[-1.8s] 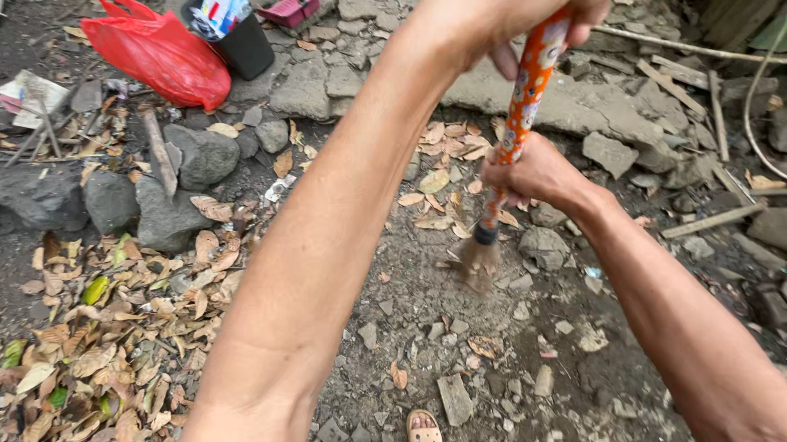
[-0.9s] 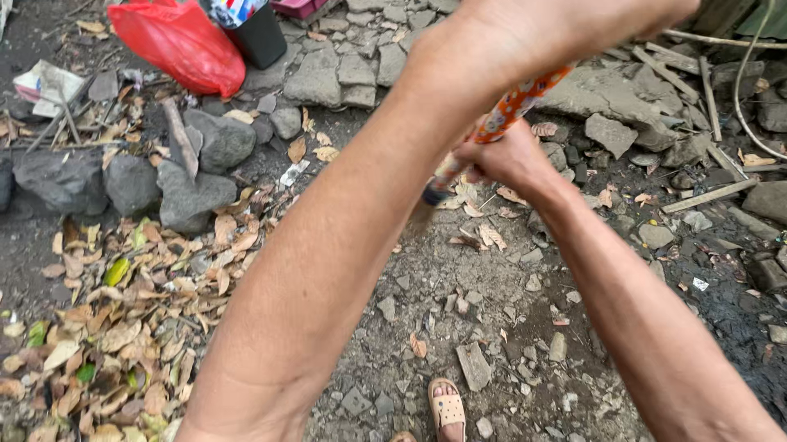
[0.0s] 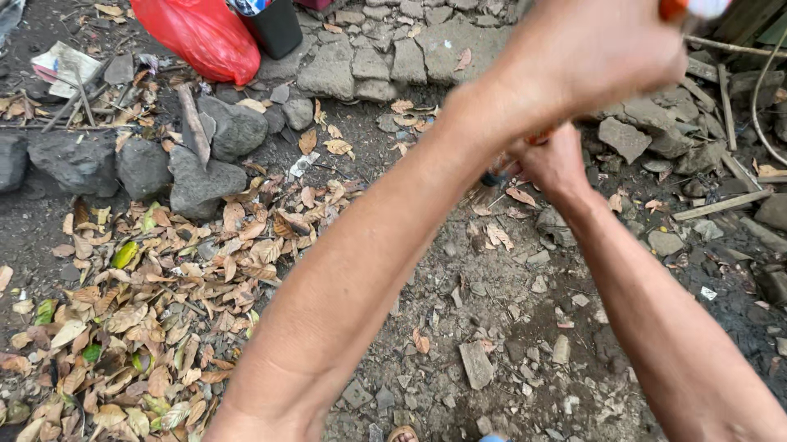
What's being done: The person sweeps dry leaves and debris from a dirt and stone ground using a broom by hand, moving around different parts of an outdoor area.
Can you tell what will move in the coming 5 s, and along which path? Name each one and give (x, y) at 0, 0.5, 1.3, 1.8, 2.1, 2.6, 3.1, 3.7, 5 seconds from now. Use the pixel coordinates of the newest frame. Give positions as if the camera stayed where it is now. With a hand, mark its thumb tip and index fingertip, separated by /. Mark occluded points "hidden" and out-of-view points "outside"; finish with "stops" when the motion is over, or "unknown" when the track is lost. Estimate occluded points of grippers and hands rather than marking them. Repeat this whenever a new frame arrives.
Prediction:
stick broom with orange patterned handle: (534, 140) (529, 163) (704, 23) outside outside (772, 69) outside outside (640, 17)
left hand: (642, 58)/(644, 62) (583, 76)/(576, 78) outside outside outside outside outside outside outside
right hand: (508, 142)/(511, 133) (500, 188)/(503, 193) (647, 61)/(645, 63) (751, 99)/(754, 107) (759, 73)/(756, 77) (730, 105)/(735, 98) outside outside (600, 44)/(600, 45)

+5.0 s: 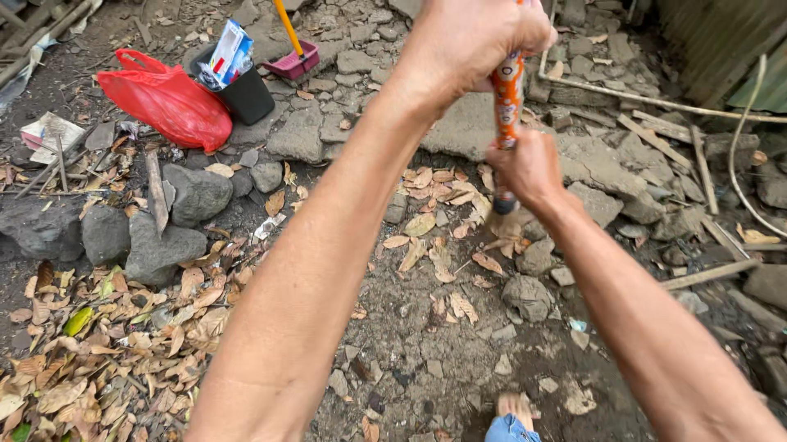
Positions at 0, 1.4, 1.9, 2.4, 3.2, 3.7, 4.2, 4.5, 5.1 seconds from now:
stick broom with orange patterned handle: (507, 141) (511, 33) (482, 70) (458, 6) (372, 1) outside outside outside (382, 68)
left hand: (547, 36)/(527, 47) outside (499, 6)/(499, 12) outside outside outside outside outside outside
right hand: (492, 152)/(494, 153) (498, 67)/(505, 69) (467, 96)/(468, 97) (451, 42)/(454, 47) (355, 33)/(357, 33) outside outside (426, 35)/(430, 39) (359, 77)/(361, 71)

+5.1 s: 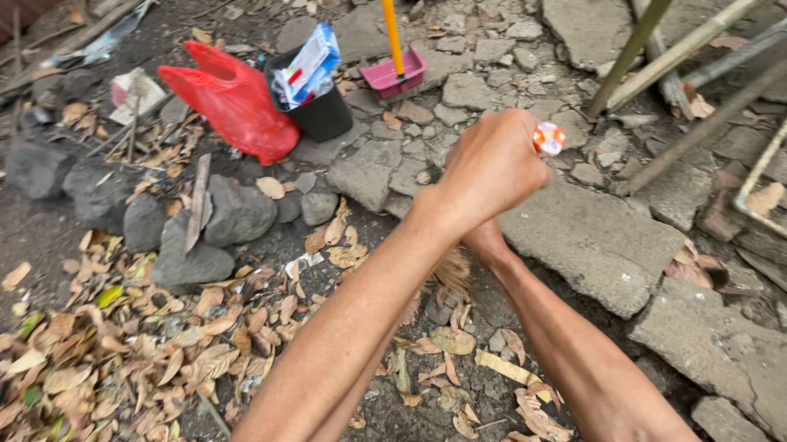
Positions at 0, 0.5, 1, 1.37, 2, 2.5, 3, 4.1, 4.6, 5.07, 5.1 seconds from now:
stick broom with orange patterned handle: (473, 236) (515, 82) (653, 425) outside outside outside outside outside outside (424, 311) (440, 313)
left hand: (536, 174)/(526, 170) (487, 137)/(490, 120) (725, 438)/(697, 428) outside outside outside outside outside (528, 373)/(532, 370) (457, 210)/(455, 224) (457, 210)/(455, 224)
right hand: (443, 203)/(451, 189) (338, 239)/(340, 235) (612, 380)/(617, 379) outside outside outside outside outside/(429, 438) (424, 380)/(423, 365) (402, 304)/(408, 301) (418, 299)/(425, 298)

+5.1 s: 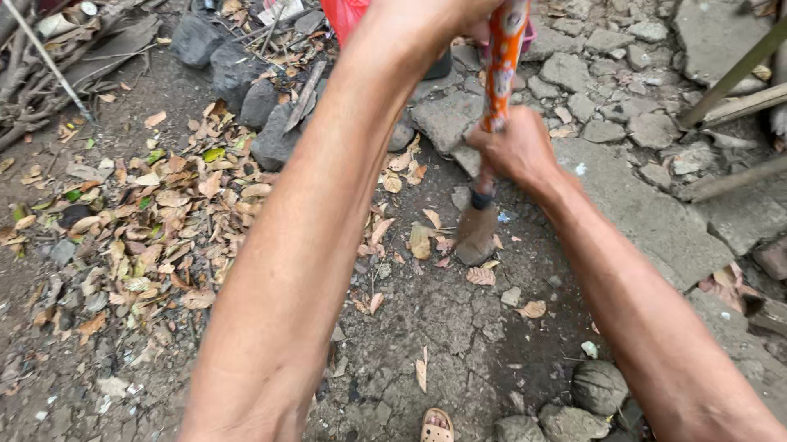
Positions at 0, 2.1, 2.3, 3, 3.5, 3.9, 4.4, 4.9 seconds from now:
stick broom with orange patterned handle: (494, 125) (452, 153) (465, 205) (390, 198) (338, 335) (303, 134) (447, 173) (446, 90)
right hand: (476, 141)/(480, 147) (426, 169)/(431, 176) (467, 215)/(474, 218) (381, 201)/(386, 205) (365, 279)/(372, 282) (296, 135)/(303, 136) (444, 194)/(454, 193) (375, 72)/(378, 72)

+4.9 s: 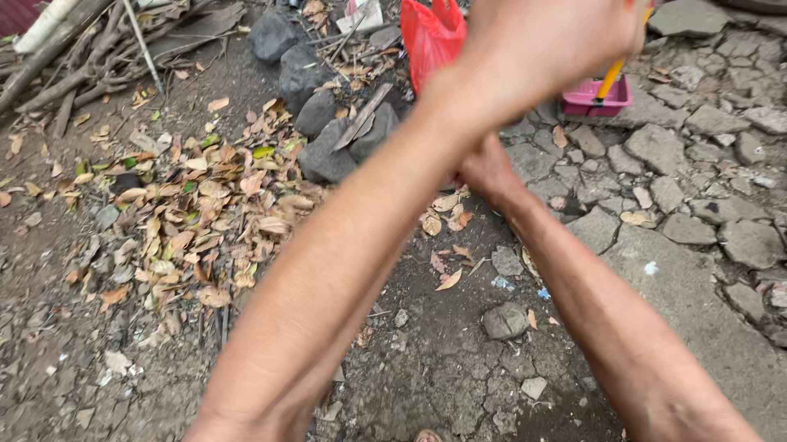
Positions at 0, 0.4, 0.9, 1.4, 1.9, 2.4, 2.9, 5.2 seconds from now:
stick broom with orange patterned handle: (523, 190) (543, 112) (535, 138) (500, 70) (591, 172) (577, 106) (538, 65) (438, 86)
left hand: (598, 44)/(576, 48) outside/(592, 8) (562, 72)/(551, 73) outside (627, 104)/(633, 98) (634, 54)/(626, 54) outside unknown
right hand: (441, 146)/(446, 143) (527, 129)/(528, 134) (522, 165)/(524, 164) (488, 102)/(489, 105) (579, 193)/(583, 200) (528, 122)/(511, 125) (514, 94)/(520, 103) (430, 100)/(436, 101)

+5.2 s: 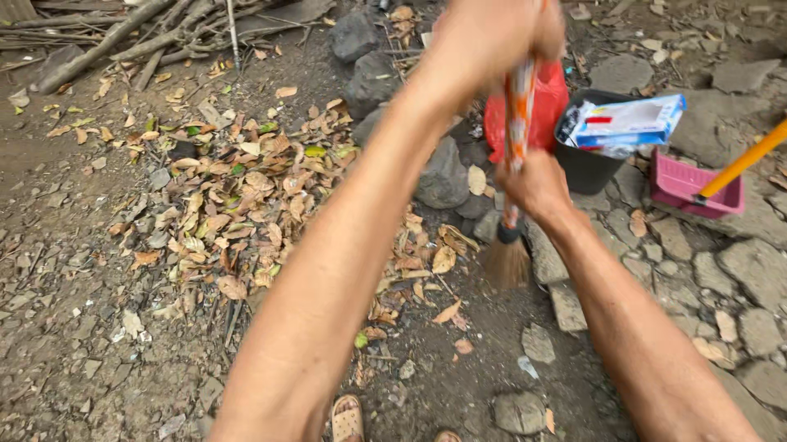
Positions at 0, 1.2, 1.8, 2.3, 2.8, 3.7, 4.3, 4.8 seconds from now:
stick broom with orange patterned handle: (514, 162) (271, 91) (301, 180) (272, 109) (220, 43) (320, 126) (254, 79) (238, 3)
right hand: (501, 176)/(507, 177) (265, 111)/(273, 117) (303, 186)/(308, 186) (248, 131)/(251, 133) (229, 68)/(231, 72) (325, 150)/(326, 149) (261, 78)/(269, 84) (247, 38)/(255, 40)

